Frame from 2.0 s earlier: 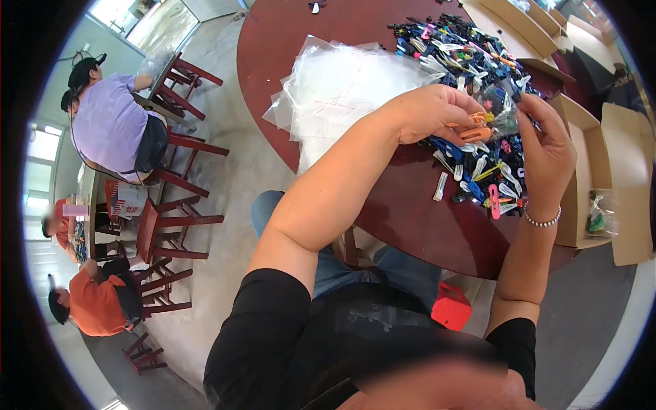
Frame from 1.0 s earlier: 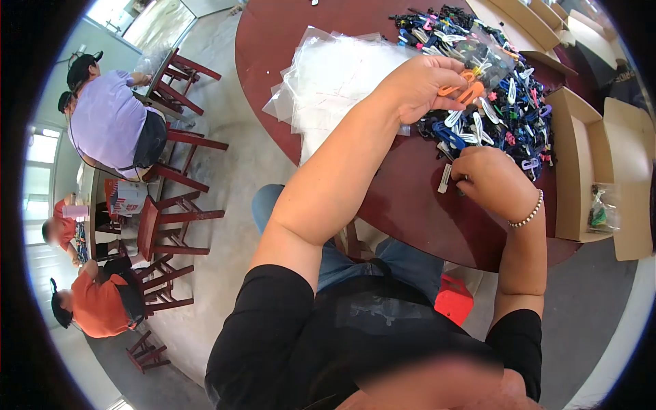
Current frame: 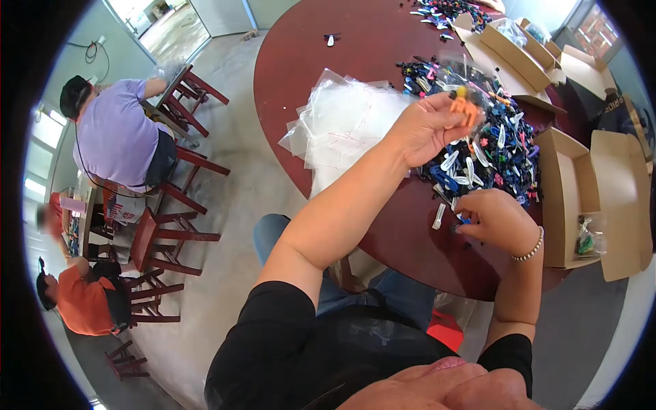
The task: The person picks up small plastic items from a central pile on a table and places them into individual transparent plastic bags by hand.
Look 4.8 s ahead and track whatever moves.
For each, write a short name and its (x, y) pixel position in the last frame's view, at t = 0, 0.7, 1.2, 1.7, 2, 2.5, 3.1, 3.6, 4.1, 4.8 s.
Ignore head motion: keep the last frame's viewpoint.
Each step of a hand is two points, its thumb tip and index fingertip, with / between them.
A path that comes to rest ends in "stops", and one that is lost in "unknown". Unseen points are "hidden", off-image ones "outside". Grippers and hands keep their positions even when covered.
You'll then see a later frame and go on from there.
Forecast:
clear plastic bag with orange hair clips: (461, 94) (487, 127) (490, 128) (526, 151) (577, 181) (587, 240) stops
empty clear plastic bag: hidden hidden hidden hidden hidden hidden hidden hidden (410, 136) (462, 129)
left hand: (464, 118)/(471, 104) (481, 150)/(488, 139) (480, 156)/(486, 143) (479, 156)/(483, 144) (479, 150)/(482, 143) (478, 148)/(482, 145) (456, 106)/(458, 107) (385, 63)/(391, 63) (395, 67)/(399, 69) (464, 109)/(472, 137)
right hand: (462, 232)/(462, 218) (496, 212)/(498, 209) (509, 139)/(510, 136) (547, 152)/(546, 150) (593, 186)/(592, 185) (595, 245)/(597, 247) (571, 202)/(573, 195) (411, 147)/(402, 131) (415, 153)/(417, 149) (476, 162)/(476, 147)

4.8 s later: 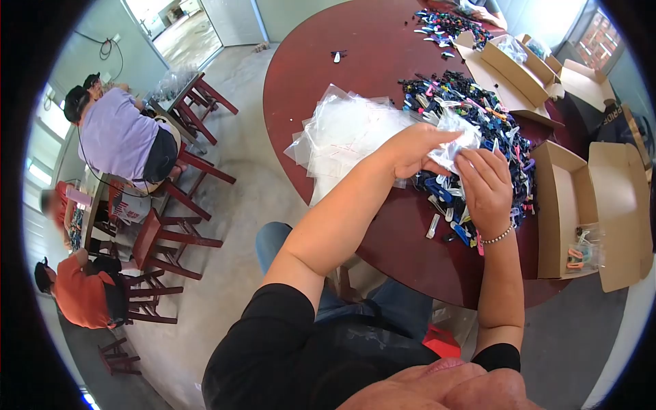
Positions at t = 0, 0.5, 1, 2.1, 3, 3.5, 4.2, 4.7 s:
empty clear plastic bag: (454, 141) (473, 151) (479, 159) (479, 164) (462, 172) (464, 166) (468, 171) (474, 170)
left hand: (455, 123)/(464, 149) (467, 168)/(467, 172) (465, 174)/(463, 177) (456, 161)/(460, 159) (459, 188)/(485, 149) (459, 179)/(477, 154) (465, 179)/(484, 148) (464, 180)/(480, 148)
right hand: (466, 172)/(466, 158) (485, 163)/(489, 144) (490, 165)/(500, 147) (501, 172)/(499, 163) (467, 195)/(470, 188) (470, 181)/(472, 167) (475, 172)/(475, 163) (476, 176)/(478, 166)

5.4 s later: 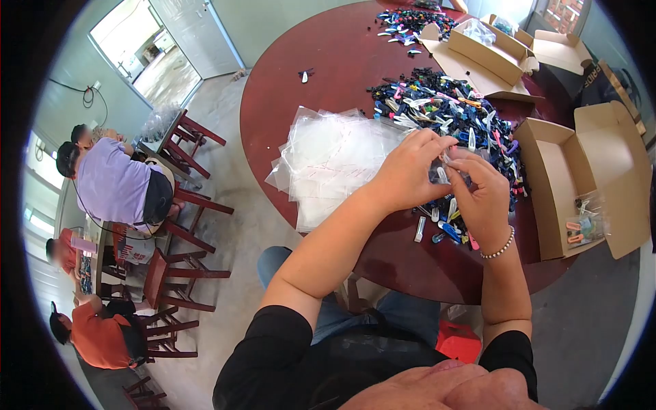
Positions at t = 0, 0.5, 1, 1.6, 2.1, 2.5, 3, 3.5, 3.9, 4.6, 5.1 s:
empty clear plastic bag: (445, 167) (455, 158) (470, 154) (476, 154) (475, 153) (457, 179) (448, 177) (449, 180) (453, 183) (434, 126) (438, 128)
left hand: (446, 180)/(455, 142) (448, 172)/(451, 136) (441, 393)/(473, 387) outside (477, 254)/(504, 218) (436, 211)/(455, 194) (434, 187)/(450, 175) (433, 213)/(452, 195) (432, 215)/(464, 189) (433, 157)/(438, 144) (438, 154)/(441, 147)
right hand: (453, 172)/(454, 164) (465, 170)/(466, 164) (472, 164)/(474, 158) (471, 167)/(472, 162) (469, 174)/(471, 167) (461, 195)/(462, 187) (459, 185)/(456, 174) (445, 199)/(444, 193) (445, 197)/(444, 192) (475, 199)/(479, 187) (500, 209)/(512, 180)

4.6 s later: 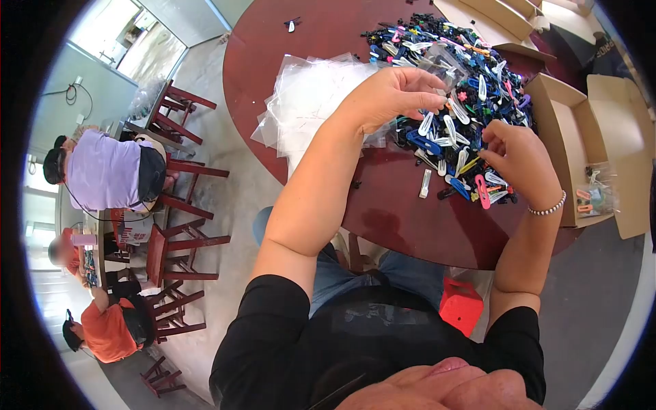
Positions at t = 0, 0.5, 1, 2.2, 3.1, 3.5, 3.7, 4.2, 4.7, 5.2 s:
empty clear plastic bag: (441, 68) (446, 70) (452, 80) (446, 65) (447, 68) (449, 72) stops
right hand: (488, 153)/(493, 141) (512, 167)/(526, 136) (496, 122)/(502, 101) (500, 106)/(497, 96) (489, 112)/(487, 99) (492, 102)/(495, 93) (497, 96)/(496, 88) (506, 98)/(503, 93) (486, 119)/(486, 103) (487, 134)/(487, 110)

